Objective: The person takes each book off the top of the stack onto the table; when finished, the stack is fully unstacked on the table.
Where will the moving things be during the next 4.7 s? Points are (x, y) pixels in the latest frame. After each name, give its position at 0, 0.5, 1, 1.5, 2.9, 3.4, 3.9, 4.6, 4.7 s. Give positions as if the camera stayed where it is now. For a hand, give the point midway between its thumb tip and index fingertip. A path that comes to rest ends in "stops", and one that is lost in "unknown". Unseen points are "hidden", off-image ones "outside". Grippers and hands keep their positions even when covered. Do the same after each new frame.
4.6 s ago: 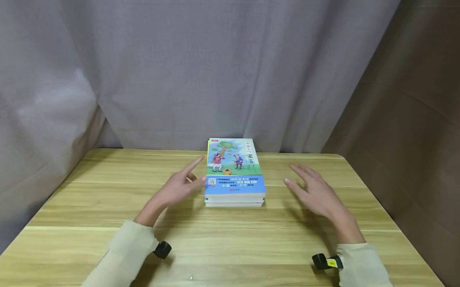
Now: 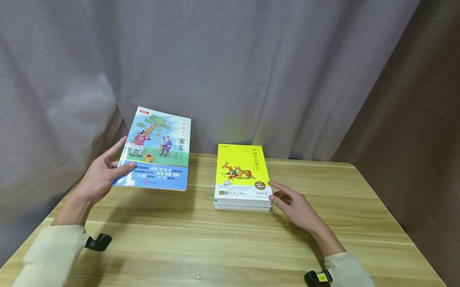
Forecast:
light blue book with tree and two figures: (157, 147) (144, 163) (137, 176) (135, 180) (121, 174) stops
left hand: (139, 150) (130, 165) (126, 175) (123, 180) (104, 174) (104, 174) unknown

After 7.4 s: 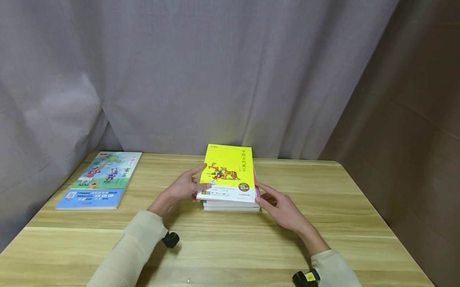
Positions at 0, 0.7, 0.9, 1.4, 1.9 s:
yellow book with tiger: (228, 172) (223, 174) (223, 175) (220, 180) (218, 177)
left hand: (217, 174) (210, 175) (210, 176) (207, 180) (204, 178)

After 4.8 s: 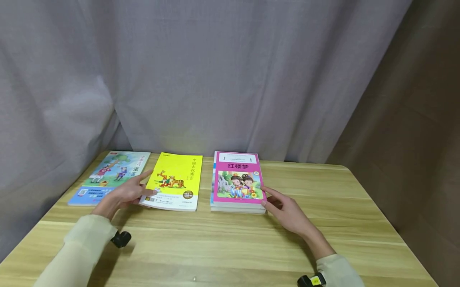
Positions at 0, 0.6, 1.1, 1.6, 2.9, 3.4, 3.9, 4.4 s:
left hand: (163, 180) (163, 180) (162, 180) (160, 173) (220, 181) stops

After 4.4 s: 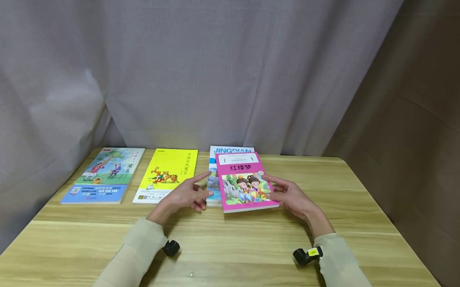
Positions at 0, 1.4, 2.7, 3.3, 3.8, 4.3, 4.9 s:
pink book with cartoon children: (244, 180) (269, 165) (285, 174) stops
right hand: (272, 184) (298, 167) (312, 177) (310, 179) (311, 179) (293, 175) (265, 187)

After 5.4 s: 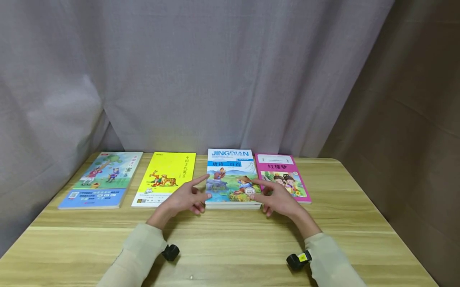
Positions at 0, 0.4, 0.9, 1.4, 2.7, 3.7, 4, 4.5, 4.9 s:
white and blue JINGDIAN book: (233, 175) (233, 175) (233, 176) (239, 180) (244, 182) (274, 173) (296, 167) (325, 169) (333, 174)
right hand: (258, 189) (259, 189) (261, 188) (267, 193) (270, 188) (302, 178) (325, 172) (352, 171) (358, 173)

